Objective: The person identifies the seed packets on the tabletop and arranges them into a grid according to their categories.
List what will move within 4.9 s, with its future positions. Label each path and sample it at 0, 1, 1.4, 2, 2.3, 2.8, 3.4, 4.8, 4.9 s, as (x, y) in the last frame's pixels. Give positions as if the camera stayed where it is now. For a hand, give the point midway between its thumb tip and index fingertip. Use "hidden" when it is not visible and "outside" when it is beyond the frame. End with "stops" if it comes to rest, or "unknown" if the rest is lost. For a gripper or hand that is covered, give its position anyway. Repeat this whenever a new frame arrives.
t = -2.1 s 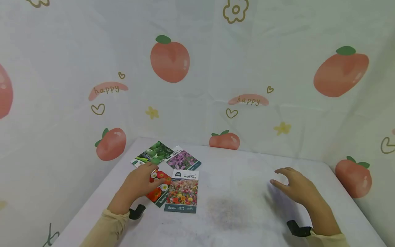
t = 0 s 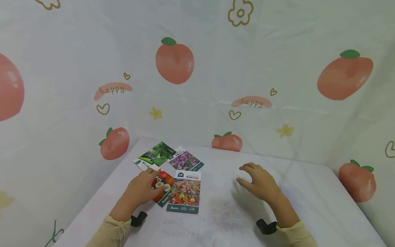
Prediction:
right hand: (237, 176) (218, 175) (210, 177) (197, 182) (192, 182) (185, 183) (177, 189) (176, 195) (177, 195)

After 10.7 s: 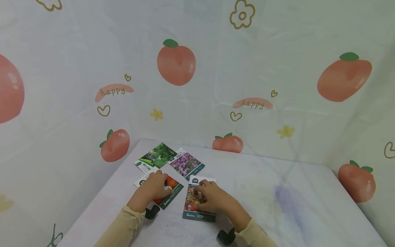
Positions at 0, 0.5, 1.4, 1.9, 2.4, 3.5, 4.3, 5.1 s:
multicolored flower seed packet: (201, 198) (202, 198) (207, 200) (209, 200) (208, 200) (212, 201) (214, 201) hidden
right hand: (191, 202) (192, 202) (197, 203) (198, 204) (199, 204) (202, 204) (205, 204) unknown

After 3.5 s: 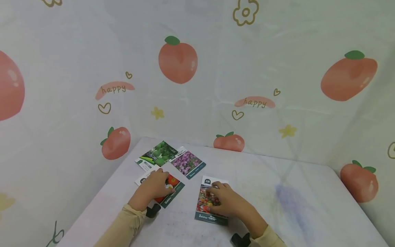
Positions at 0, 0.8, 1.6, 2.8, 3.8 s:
multicolored flower seed packet: (213, 200) (216, 200) hidden (227, 205) (231, 207)

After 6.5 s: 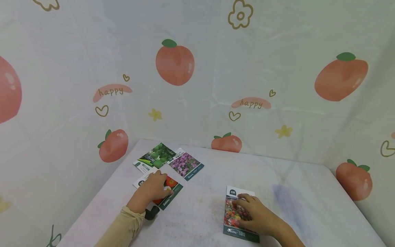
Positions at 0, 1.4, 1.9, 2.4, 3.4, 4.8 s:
multicolored flower seed packet: (241, 213) (248, 216) stops
left hand: (167, 187) (167, 188) (167, 187) (167, 188) (168, 189) (172, 194)
right hand: (230, 215) (237, 218) (240, 219) stops

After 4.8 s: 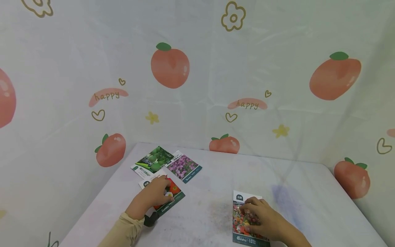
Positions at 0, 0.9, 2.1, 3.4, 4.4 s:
red flower seed packet: (161, 191) (165, 190) (170, 189) (171, 190) (175, 192)
left hand: (169, 197) (171, 195) (176, 197) (176, 197) (180, 201)

